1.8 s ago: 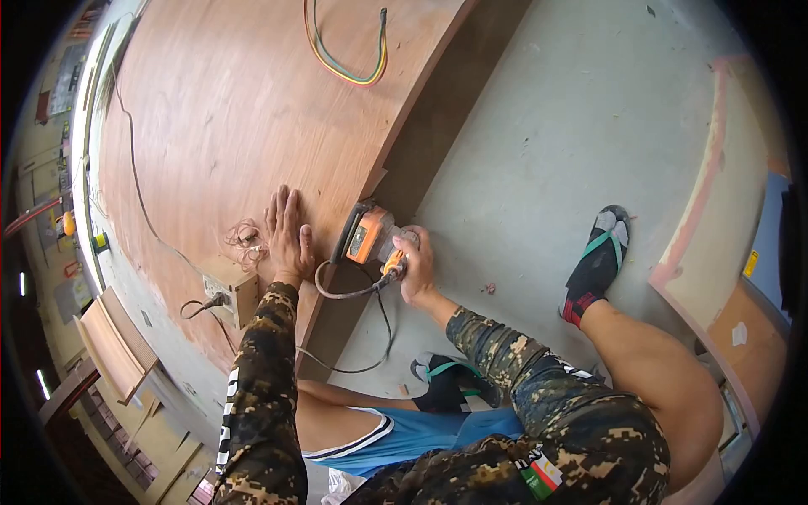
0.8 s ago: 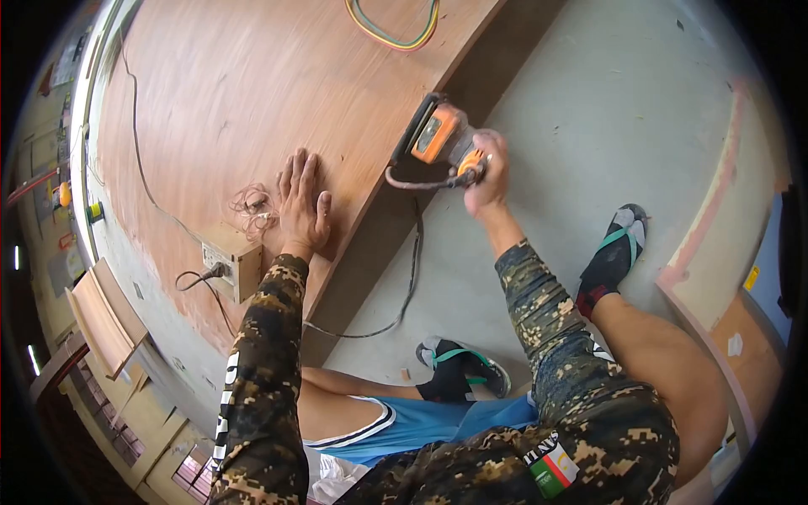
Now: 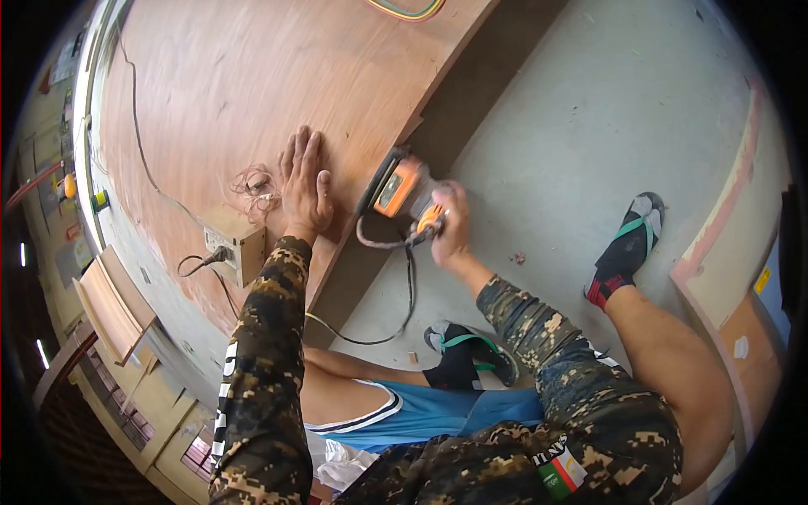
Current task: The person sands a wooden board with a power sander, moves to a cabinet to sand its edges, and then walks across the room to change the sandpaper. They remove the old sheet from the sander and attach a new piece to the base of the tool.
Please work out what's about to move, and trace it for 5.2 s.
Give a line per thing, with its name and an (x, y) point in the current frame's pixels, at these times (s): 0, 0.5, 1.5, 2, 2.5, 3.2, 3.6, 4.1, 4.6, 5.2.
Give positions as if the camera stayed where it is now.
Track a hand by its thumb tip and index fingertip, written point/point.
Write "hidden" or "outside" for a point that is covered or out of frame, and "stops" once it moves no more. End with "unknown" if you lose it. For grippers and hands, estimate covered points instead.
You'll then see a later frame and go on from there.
dusty orange and grey power sander: (400, 187) (399, 194) (429, 143) (458, 99) (520, 22) outside (520, 36) (535, 13) (528, 30) (461, 111)
right hand: (439, 195)/(433, 188) (437, 197)/(431, 191) (471, 146)/(468, 137) (489, 100)/(505, 92) (549, 24)/(561, 17) outside (563, 39)/(563, 26) (570, 20)/(555, 8) (563, 28)/(547, 18) (504, 104)/(490, 97)

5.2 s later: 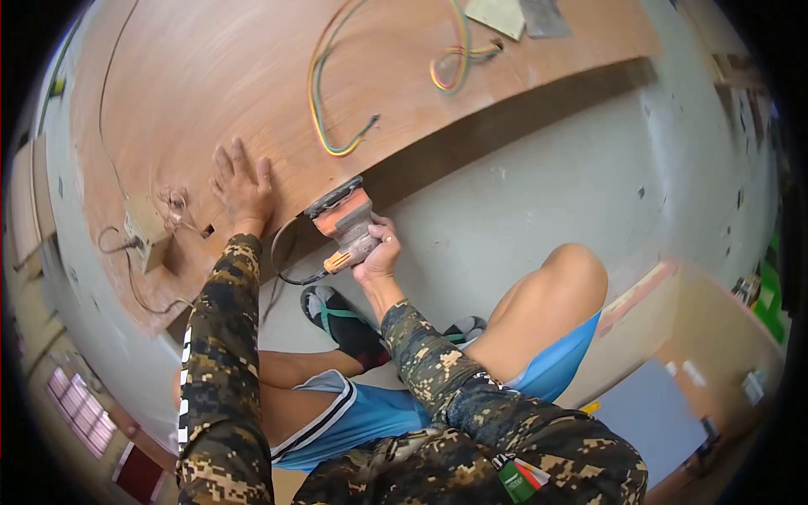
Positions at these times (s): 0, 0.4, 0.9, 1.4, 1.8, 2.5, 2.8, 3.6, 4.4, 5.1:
dusty orange and grey power sander: (345, 215) (422, 168) (370, 196) (326, 225) (389, 185) (407, 201) (452, 206) (476, 259) (93, 358) (161, 415)
right hand: (378, 224)/(374, 209) (456, 182)/(449, 178) (402, 204)/(399, 204) (353, 228)/(353, 229) (414, 197)/(409, 199) (451, 214)/(441, 202) (497, 223)/(477, 187) (527, 280)/(509, 260) (92, 375)/(117, 350) (98, 335)/(109, 328)

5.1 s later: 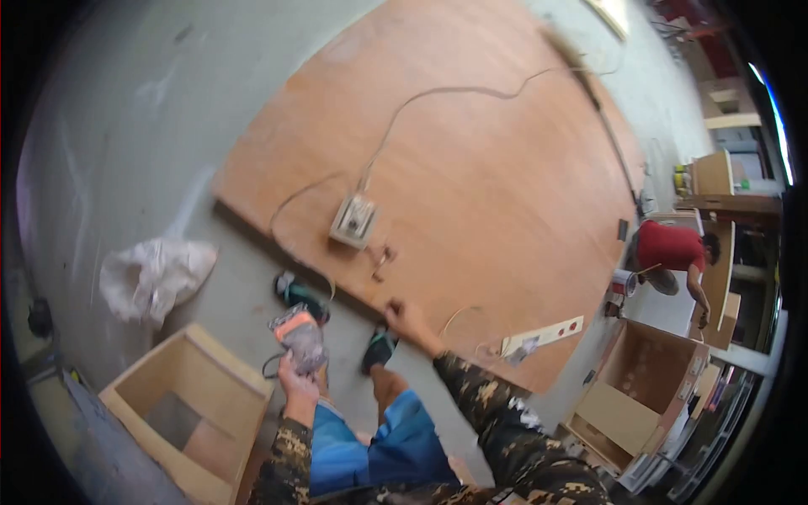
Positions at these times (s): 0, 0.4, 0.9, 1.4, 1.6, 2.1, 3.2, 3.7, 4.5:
dusty orange and grey power sander: (299, 336) (280, 336) (266, 330) (240, 315) (185, 306) hidden hidden hidden hidden
left hand: (287, 353)/(300, 349) (266, 352)/(281, 348) (253, 346)/(265, 331) (225, 337)/(239, 319) (173, 333)/(187, 310) unknown
right hand: (382, 307)/(383, 309) (342, 249)/(345, 242) (359, 231)/(364, 229) (349, 262)/(356, 248) (343, 274)/(349, 261) (405, 91)/(397, 117) unknown

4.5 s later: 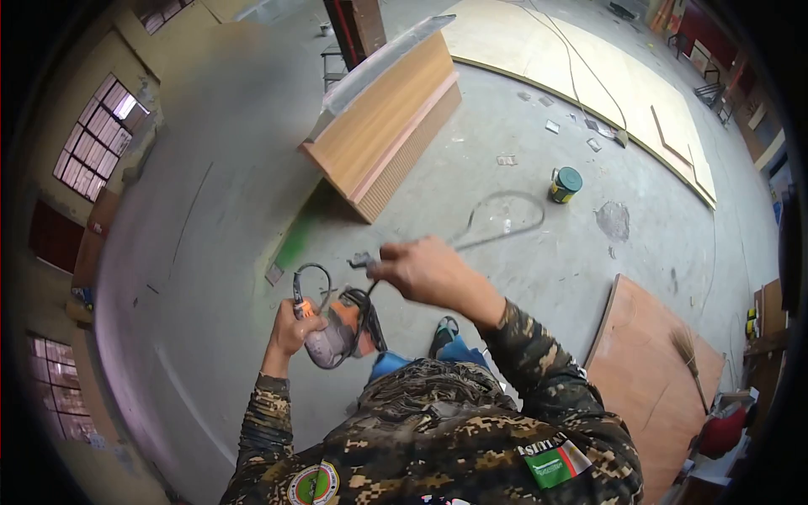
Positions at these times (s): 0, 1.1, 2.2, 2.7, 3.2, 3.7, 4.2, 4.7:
dusty orange and grey power sander: (341, 330) (395, 75) (383, 56) hidden hidden hidden hidden hidden
left hand: (319, 317)/(310, 321) (389, 68)/(379, 70) (384, 48)/(369, 54) (416, 5)/(408, 5) (484, 18)/(480, 21) outside (535, 11)/(535, 14) outside
right hand: (389, 276)/(374, 276) (419, 56)/(418, 57) (543, 100)/(545, 103) (541, 74)/(543, 77) (554, 12)/(553, 15) (585, 54)/(588, 58) (600, 18)/(601, 21) (599, 28)/(600, 31)

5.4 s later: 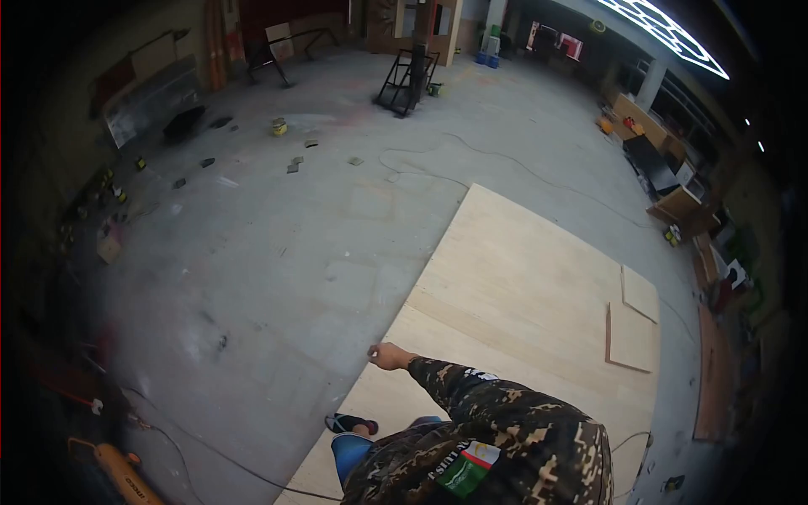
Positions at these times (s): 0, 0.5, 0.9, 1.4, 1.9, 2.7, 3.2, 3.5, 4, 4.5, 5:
left hand: (343, 489)/(335, 484) (192, 393)/(191, 387) (221, 400)/(220, 401) (126, 281)/(126, 284) (124, 290)/(123, 292) (85, 222)/(86, 226) (100, 218)/(101, 226) stops
right hand: (377, 363)/(377, 358) (365, 356)/(375, 361) (224, 242)/(229, 244) (191, 237)/(196, 237) (167, 211)/(169, 212) (125, 200)/(126, 200) (121, 211)/(122, 212) (121, 214)/(124, 213) (121, 220)/(119, 218) (124, 202)/(125, 204) (132, 213)/(134, 213)

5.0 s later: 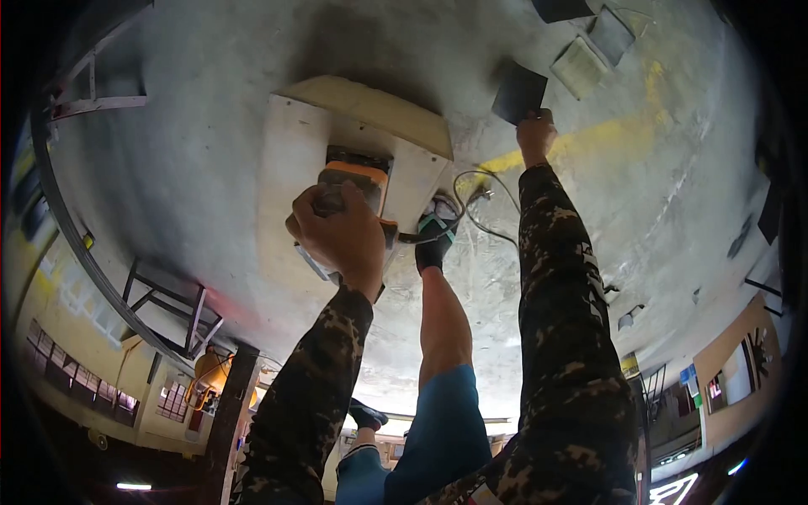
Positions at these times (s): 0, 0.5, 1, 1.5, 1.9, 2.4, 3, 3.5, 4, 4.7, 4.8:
orange and dark grey power sander: (352, 189) (352, 187) (256, 348) outside outside outside outside (456, 503) (462, 496) (456, 490) (454, 490)
smaller dark sandpaper sheet: (519, 93) (544, 71) (544, 71) (544, 71) (544, 71) (544, 71) hidden hidden hidden hidden hidden
left hand: (344, 188)/(322, 190) (342, 189)/(299, 201) (214, 378)/(226, 359) outside outside outside outside outside (464, 500)/(467, 500) (457, 493)/(458, 493) (455, 493)/(455, 493)
right hand: (526, 116)/(531, 115) (467, 181)/(453, 181) (469, 362)/(482, 366) outside outside outside outside (442, 504)/outside (453, 499)/(456, 501) (448, 492)/(448, 493) (446, 493)/(446, 493)

